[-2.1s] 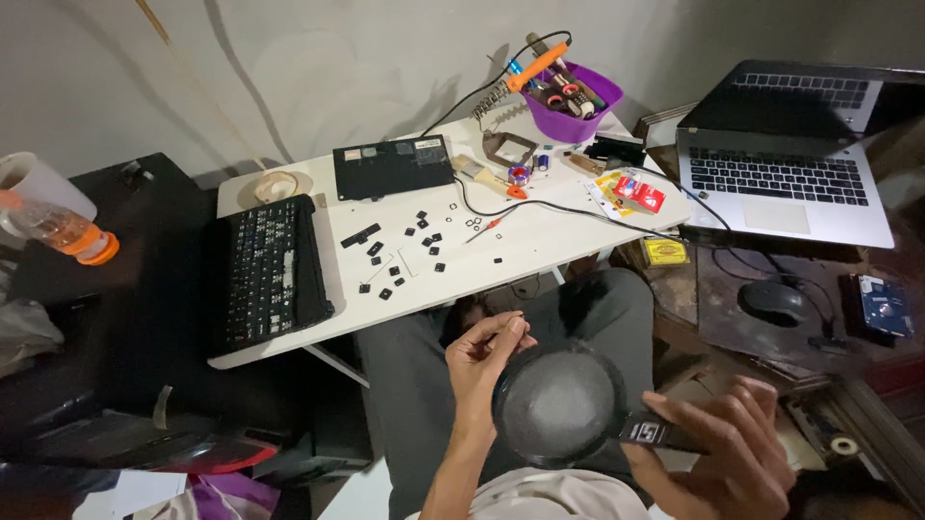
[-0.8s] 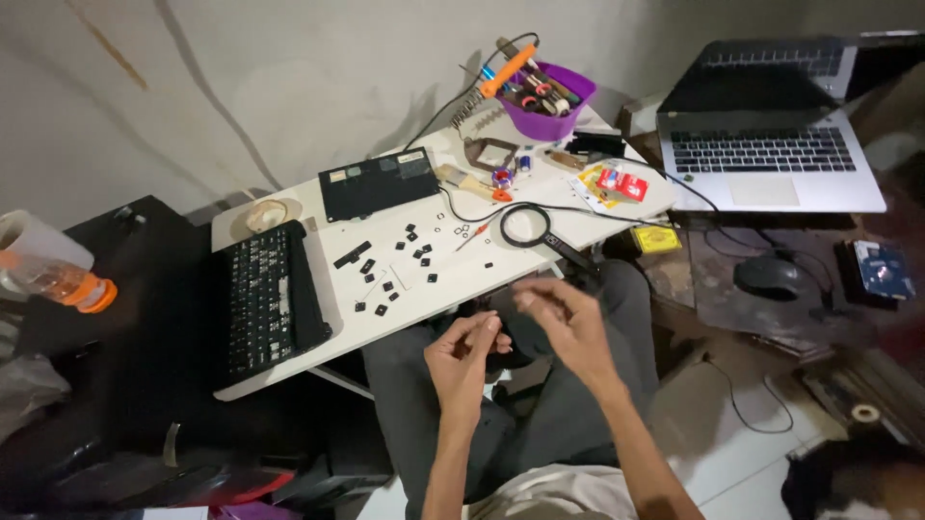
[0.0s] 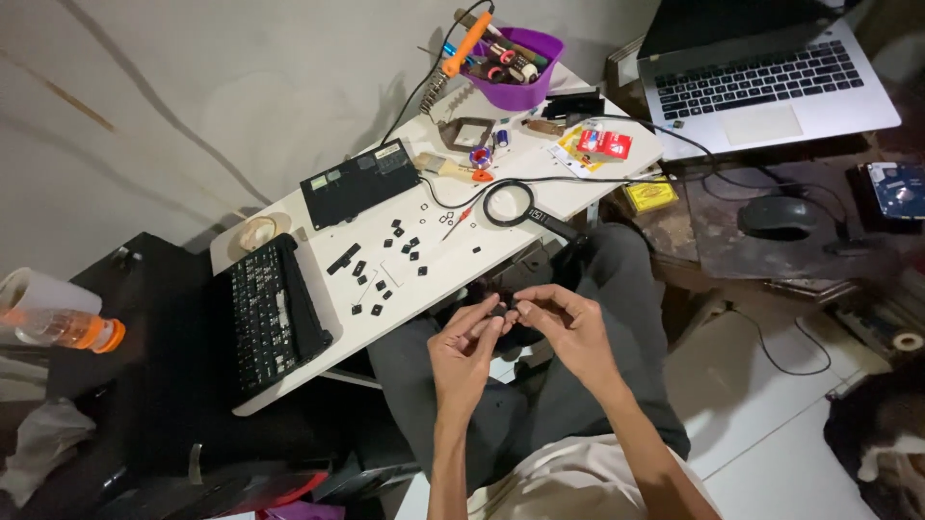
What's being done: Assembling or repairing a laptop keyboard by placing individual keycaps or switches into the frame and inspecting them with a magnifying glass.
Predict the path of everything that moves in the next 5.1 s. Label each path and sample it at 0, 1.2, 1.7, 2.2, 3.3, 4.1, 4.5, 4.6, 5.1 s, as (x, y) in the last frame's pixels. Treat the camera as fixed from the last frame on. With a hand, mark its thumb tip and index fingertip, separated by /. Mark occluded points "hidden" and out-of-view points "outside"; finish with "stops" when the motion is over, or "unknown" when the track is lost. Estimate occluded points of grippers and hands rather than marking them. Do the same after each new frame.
black magnifying glass: (510, 204) (510, 204) (507, 203) (499, 204) (552, 470) (543, 450) (540, 447) stops
black keycap: (499, 311) (474, 317) (469, 318) (475, 315) (489, 342) (493, 337) stops
small square key hinge clip: (512, 308) (499, 241) stops
left hand: (499, 320)/(498, 294) (470, 324)/(471, 306) (467, 327)/(467, 305) (477, 323)/(474, 303) (482, 350)/(488, 323) (489, 343)/(491, 319) stops
right hand: (516, 303)/(510, 297) (501, 237)/(500, 240) (525, 221)/(534, 204) (536, 231)/(545, 219) (680, 477)/(648, 430) (624, 452)/(643, 412) (622, 443)/(637, 408) stops

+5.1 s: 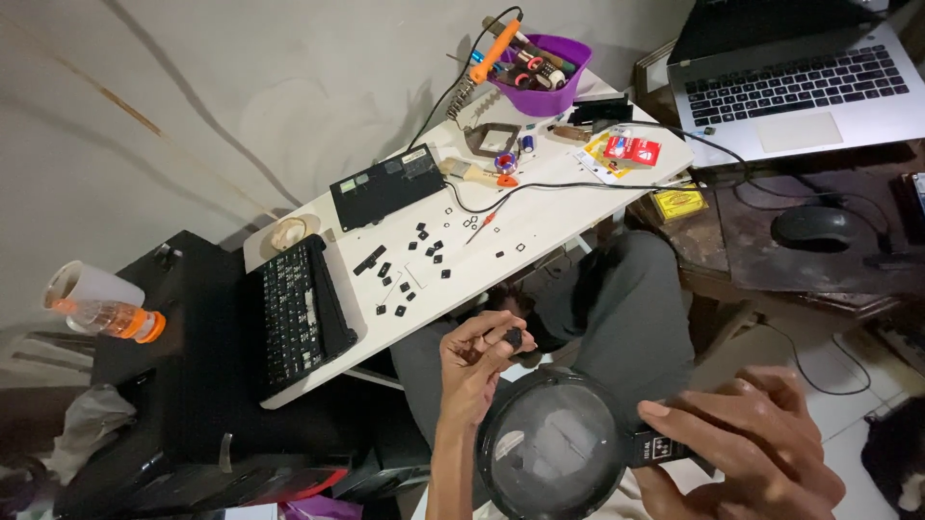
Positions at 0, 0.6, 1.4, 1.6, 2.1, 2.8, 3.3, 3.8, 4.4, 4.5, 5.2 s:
black magnifying glass: (558, 445) (557, 443) (555, 444) (553, 444) (556, 444) (563, 344) (544, 206) stops
black keycap: (513, 337) (511, 335) (509, 333) (510, 332) (509, 331) (496, 334) (477, 339) (479, 338) stops
small square key hinge clip: (520, 247) (520, 247) (520, 247) (520, 247) (520, 247) (520, 247) (520, 247) (520, 247) (527, 260) (524, 267) (505, 327)
left hand: (509, 345)/(510, 317) (508, 342)/(509, 315) (503, 342)/(504, 314) (504, 340)/(505, 312) (502, 337)/(504, 310) (491, 342)/(491, 317) (474, 346)/(473, 323) (474, 346)/(474, 322) (478, 344)/(475, 320) stops
right hand: (643, 454)/(658, 414) (641, 449)/(653, 413) (637, 451)/(655, 410) (637, 450)/(650, 412) (636, 448)/(652, 410) (630, 345)/(651, 330) (575, 222)/(587, 205) (558, 232)/(563, 211) (558, 268)/(530, 260) (537, 269)/(525, 262) (517, 331)/(512, 322)

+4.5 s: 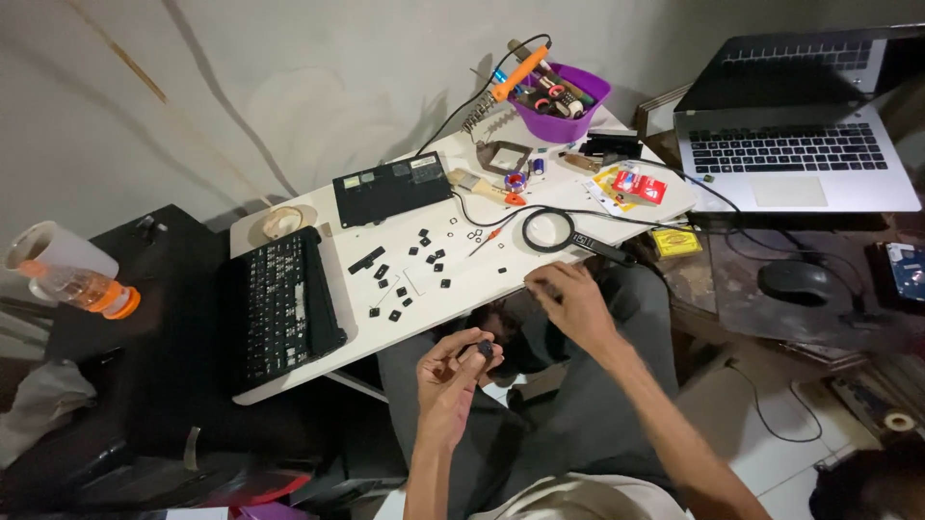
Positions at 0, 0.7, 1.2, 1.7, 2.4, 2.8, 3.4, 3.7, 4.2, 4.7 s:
black keycap: (486, 348) (488, 350) (491, 351) (500, 352) (516, 352) (516, 352) (513, 351) (505, 346) (483, 334) (486, 337)
small square key hinge clip: (528, 285) (518, 342) (516, 345) (519, 346) (527, 348) (528, 349) (519, 348) (519, 289) (514, 272) (524, 269)
left hand: (480, 355)/(481, 331) (484, 358)/(484, 335) (488, 360)/(487, 337) (496, 360)/(497, 340) (509, 362)/(513, 350) (507, 362)/(511, 348) (508, 357)/(516, 345) (502, 357)/(503, 339) (483, 338)/(478, 325) (487, 340)/(483, 324)
right hand: (538, 288)/(528, 279) (525, 347)/(519, 337) (521, 352)/(514, 339) (525, 353)/(518, 344) (533, 353)/(524, 344) (532, 356)/(524, 346) (525, 367)/(518, 354) (524, 305)/(518, 294) (515, 285)/(512, 279) (498, 346)/(486, 333)

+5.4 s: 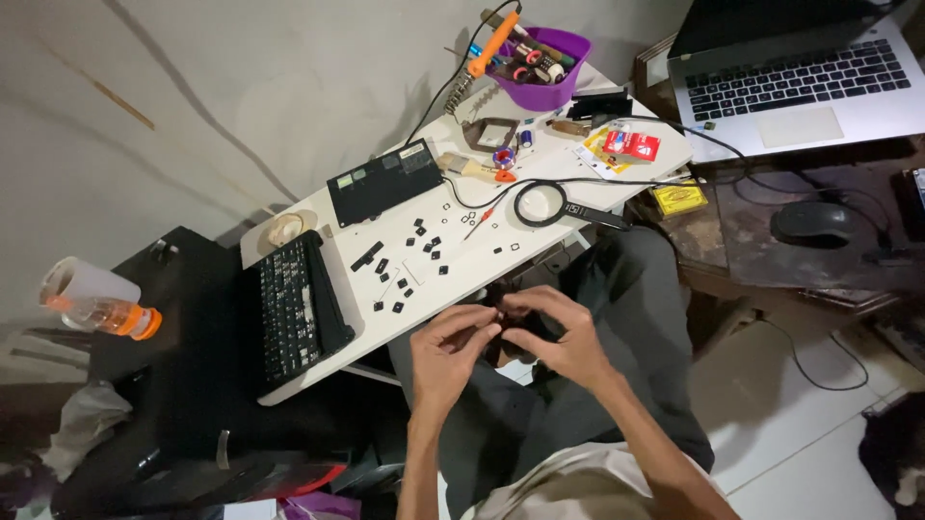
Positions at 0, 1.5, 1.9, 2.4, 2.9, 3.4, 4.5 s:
black magnifying glass: (542, 204) (507, 397) (514, 414) (512, 418) (511, 418) (516, 420) (545, 409)
black keycap: (500, 318) (466, 317) (470, 317) (473, 318) (479, 322) (486, 328) (507, 314)
left hand: (498, 327)/(497, 309) (464, 330)/(462, 315) (471, 329)/(470, 316) (473, 331)/(473, 320) (477, 335)/(472, 314) (482, 336)/(480, 307) (503, 323)/(499, 299)
right hand: (505, 329)/(506, 298) (567, 411)/(572, 375) (575, 422)/(586, 389) (567, 422)/(580, 394) (569, 432)/(583, 402) (574, 436)/(589, 403) (605, 421)/(615, 388)

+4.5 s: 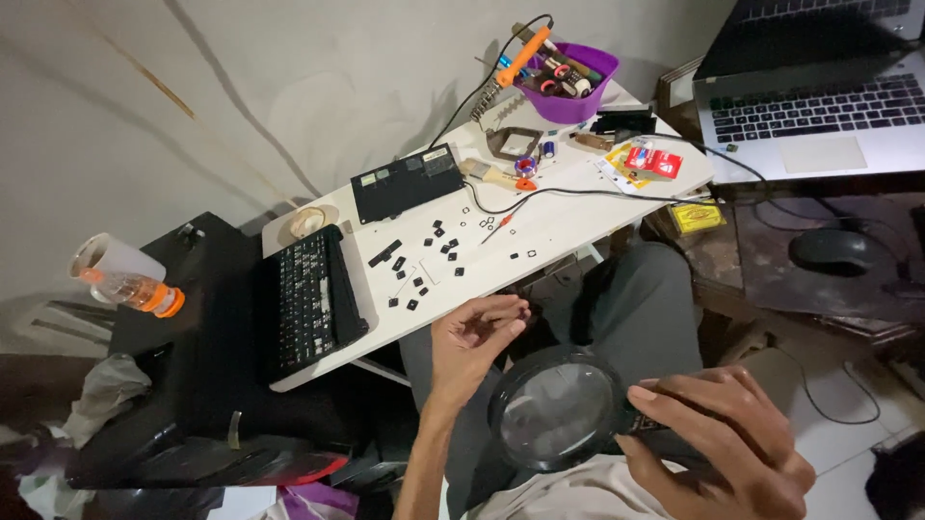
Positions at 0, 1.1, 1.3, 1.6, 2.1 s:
right hand: (619, 425)/(632, 393) (626, 446)/(643, 407) (630, 453)/(646, 409) (633, 454)/(645, 411) (626, 449)/(646, 408)

